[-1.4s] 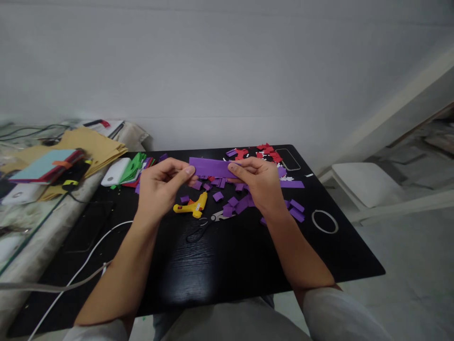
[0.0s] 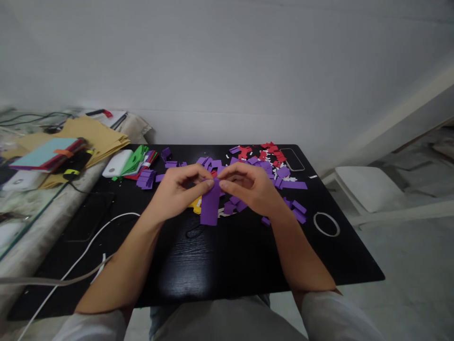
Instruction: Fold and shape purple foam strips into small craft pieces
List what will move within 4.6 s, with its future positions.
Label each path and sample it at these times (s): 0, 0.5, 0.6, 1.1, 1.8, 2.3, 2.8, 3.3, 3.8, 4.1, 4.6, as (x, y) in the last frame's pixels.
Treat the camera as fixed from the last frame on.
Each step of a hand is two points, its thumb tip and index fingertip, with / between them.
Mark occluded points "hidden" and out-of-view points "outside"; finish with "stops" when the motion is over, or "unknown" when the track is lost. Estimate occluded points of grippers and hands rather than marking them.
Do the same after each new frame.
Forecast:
long purple foam strip: (210, 203) (217, 202) (218, 203) (224, 208) (217, 199) (215, 190) (215, 190) (216, 189) (217, 190) (223, 197) (218, 176)
left hand: (213, 182)/(211, 186) (214, 182)/(213, 186) (215, 183)/(214, 186) (206, 189)/(205, 192) (215, 182)/(214, 181) (210, 175)/(208, 178) (210, 175)/(209, 177) (208, 175)/(208, 175) (209, 173)/(207, 174) (213, 177)/(210, 179) (213, 176)/(211, 166)
right hand: (220, 185)/(219, 179) (215, 185)/(220, 184) (215, 186)/(218, 185) (220, 188)/(221, 189) (215, 181)/(219, 180) (228, 173)/(230, 174) (241, 157)/(241, 183) (235, 157)/(232, 176) (222, 184)/(216, 163) (222, 177)/(219, 168) (218, 173)/(225, 169)

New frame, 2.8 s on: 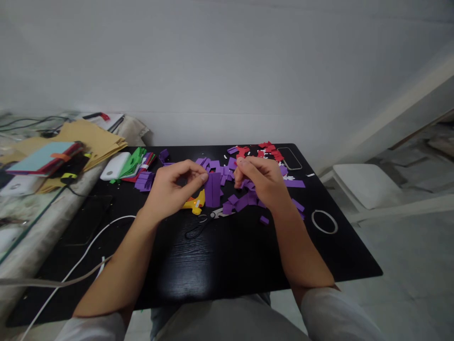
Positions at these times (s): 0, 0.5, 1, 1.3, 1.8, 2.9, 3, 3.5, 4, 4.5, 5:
long purple foam strip: (213, 190) (214, 189) (214, 190) (220, 197) (215, 176) (221, 199) (223, 200) (244, 179) (247, 174) stops
left hand: (208, 176)/(206, 177) (206, 175)/(205, 176) (206, 174)/(205, 175) (211, 177)/(208, 179) (210, 176)/(208, 167) (209, 177)/(217, 175) (210, 178)/(218, 175) (173, 167)/(175, 167) (163, 183)/(166, 176) (165, 183)/(164, 180) (180, 166)/(176, 161)
right hand: (237, 157)/(238, 183) (231, 157)/(230, 177) (220, 184)/(213, 163) (220, 178)/(216, 169) (215, 173)/(222, 170) (222, 170)/(218, 172) (219, 175)/(217, 171) (253, 154)/(254, 150) (258, 153)/(257, 149) stops

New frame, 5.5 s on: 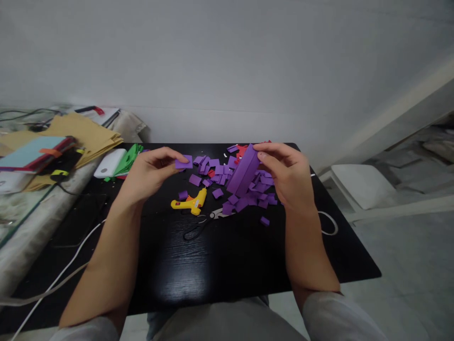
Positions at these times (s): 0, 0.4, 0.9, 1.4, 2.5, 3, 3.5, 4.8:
long purple foam strip: (243, 170) (260, 154) (243, 186) (207, 293) (208, 284) (208, 290) (205, 295) (193, 302)
small folded purple foam piece: (184, 162) (182, 154) (173, 156) (218, 224) hidden hidden hidden hidden
left hand: (189, 165)/(186, 162) (178, 159)/(182, 152) (176, 163)/(181, 160) (215, 230)/(218, 229) (214, 232)/(206, 245) stops
right hand: (257, 154)/(254, 147) (278, 145)/(278, 135) (247, 175)/(246, 169) (190, 285)/(183, 287) (183, 269)/(183, 286) (180, 264)/(183, 289) (187, 289)/(181, 288) (188, 283)/(177, 280)

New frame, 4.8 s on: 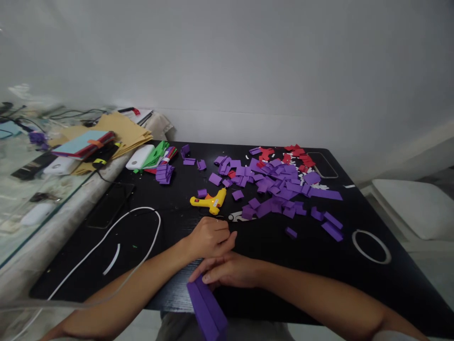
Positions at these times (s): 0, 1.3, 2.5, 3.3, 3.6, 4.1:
long purple foam strip: (207, 309) (237, 256) (237, 250) stops
small folded purple foam piece: hidden (228, 221) (233, 230) (235, 232) stops
left hand: (234, 230)/(222, 245) (228, 222)/(230, 220) (235, 229)/(226, 228) (236, 233)/(229, 230) (234, 234)/(230, 226) (234, 236)/(233, 231)
right hand: (203, 285)/(191, 279) (238, 243)/(233, 233) (241, 234)/(240, 227) (241, 239)/(238, 228) stops

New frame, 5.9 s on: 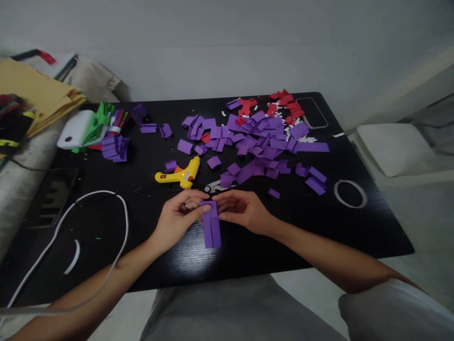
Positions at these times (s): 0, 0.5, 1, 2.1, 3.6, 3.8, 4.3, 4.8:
long purple foam strip: (212, 228) (214, 229) (214, 227) (220, 240) (226, 226) (224, 232) (218, 238) (222, 242)
small folded purple foam piece: (209, 207) (212, 209) (213, 207) (216, 218) (218, 212) (216, 213) (213, 214) (217, 219)
left hand: (211, 206)/(208, 200) (213, 213)/(212, 207) (211, 212)/(209, 204) (215, 227)/(219, 208) (213, 215)/(212, 212) (211, 212)/(207, 211) (211, 211)/(207, 209) (215, 216)/(212, 214)
right hand: (218, 221)/(212, 200) (217, 218)/(215, 205) (218, 215)/(217, 203) (220, 222)/(218, 199) (216, 222)/(223, 200) (221, 216)/(219, 200) (222, 219)/(218, 204) (222, 218)/(216, 215)

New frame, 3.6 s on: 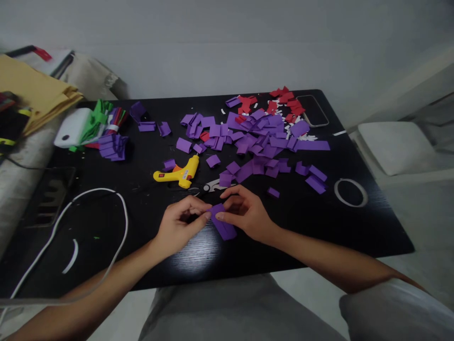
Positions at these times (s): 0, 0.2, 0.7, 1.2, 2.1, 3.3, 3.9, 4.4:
long purple foam strip: (225, 225) (223, 232) (216, 238) (221, 241) (219, 246) (222, 241) (219, 239) (220, 233)
small folded purple foam piece: (217, 211) (215, 212) (212, 213) (216, 219) (216, 220) (217, 212) (215, 217) (216, 216)
right hand: (215, 221)/(222, 199) (220, 215)/(218, 199) (220, 219)/(217, 203) (220, 217)/(214, 214) (222, 217)/(215, 220) (217, 216)/(218, 208) (214, 220)/(217, 213) (215, 214)/(216, 209)

